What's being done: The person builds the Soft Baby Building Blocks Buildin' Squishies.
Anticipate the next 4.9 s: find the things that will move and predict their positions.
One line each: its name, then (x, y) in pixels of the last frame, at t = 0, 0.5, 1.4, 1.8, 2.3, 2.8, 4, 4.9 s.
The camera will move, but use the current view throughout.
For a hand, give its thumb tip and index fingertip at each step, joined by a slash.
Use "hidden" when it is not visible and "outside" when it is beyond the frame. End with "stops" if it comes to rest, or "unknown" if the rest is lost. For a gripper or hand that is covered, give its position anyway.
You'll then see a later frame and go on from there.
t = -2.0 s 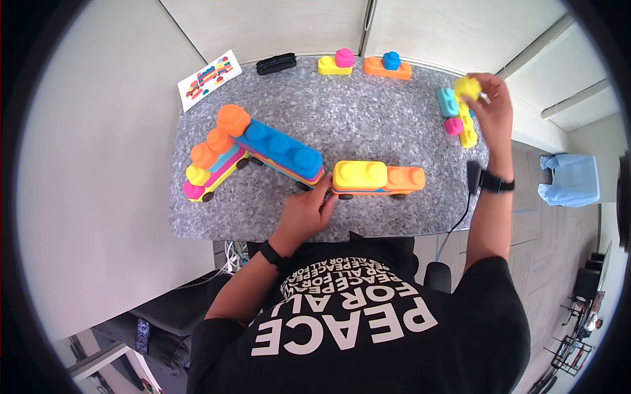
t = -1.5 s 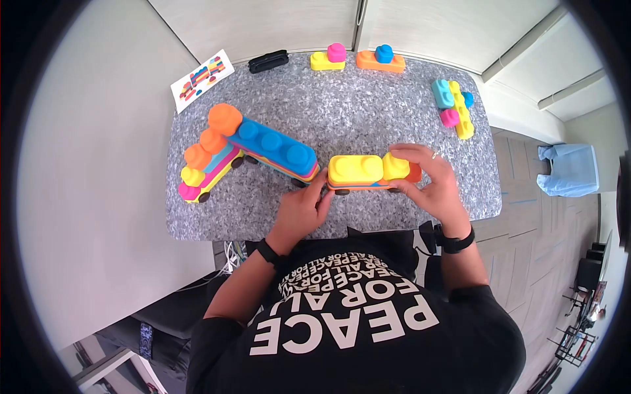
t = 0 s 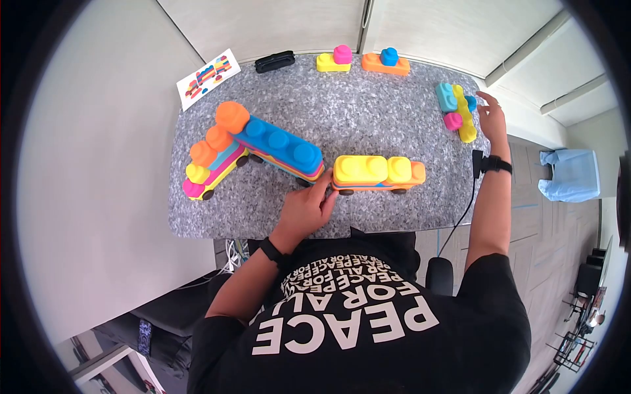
small blue single-stud block: (471, 102) (486, 96) (422, 168) (422, 171) (422, 172) (423, 171) (419, 185) (419, 185)
long yellow four-stud block: (464, 113) (464, 113) (464, 113) (464, 113) (464, 113) (464, 113) (465, 113) (395, 162)
left hand: (334, 194)/(329, 169) (334, 195)/(330, 169) (335, 195)/(332, 168) (335, 195)/(332, 168) (334, 196)/(330, 169) (333, 195)/(330, 169) (334, 195)/(330, 169) (350, 192)/(353, 140)
right hand: (476, 105)/(476, 91) (493, 97)/(491, 88) (411, 187)/(418, 153) (407, 190)/(414, 155) (396, 190)/(403, 157) (394, 189)/(400, 160) (464, 131)/(470, 121) (441, 169)/(430, 157)

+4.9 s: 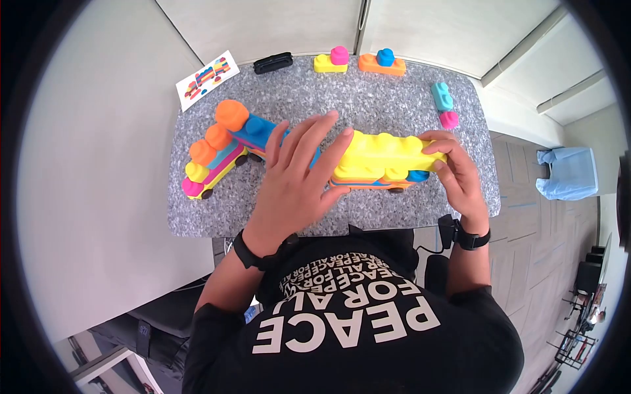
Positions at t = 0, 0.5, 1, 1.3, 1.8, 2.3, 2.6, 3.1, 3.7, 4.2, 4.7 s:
long yellow four-stud block: (390, 153) (385, 154) (387, 155) (389, 158) (384, 160) (375, 163) stops
light blue two-stud block: (442, 96) (442, 96) (442, 96) (442, 96) (442, 96) (442, 96) (436, 94) (390, 150) (394, 155) stops
small pink single-stud block: (449, 120) (449, 120) (449, 120) (449, 120) (449, 120) (449, 120) (449, 120) (449, 120) (449, 120) (447, 119) (437, 154)
left hand: (347, 187)/(350, 135) (343, 181)/(351, 139) (341, 178)/(351, 148) (347, 178)/(352, 158) (349, 180)/(352, 149) (348, 179)/(347, 151) stops
right hand: (437, 164)/(426, 152) (407, 182)/(416, 154) (406, 181)/(416, 161) (405, 185)/(415, 169) (402, 175)/(408, 151) (447, 103)/(457, 92) (438, 99)/(443, 89) (426, 157)/(407, 141) (420, 159)/(420, 135) (448, 128)/(444, 108) (430, 176)/(433, 139)

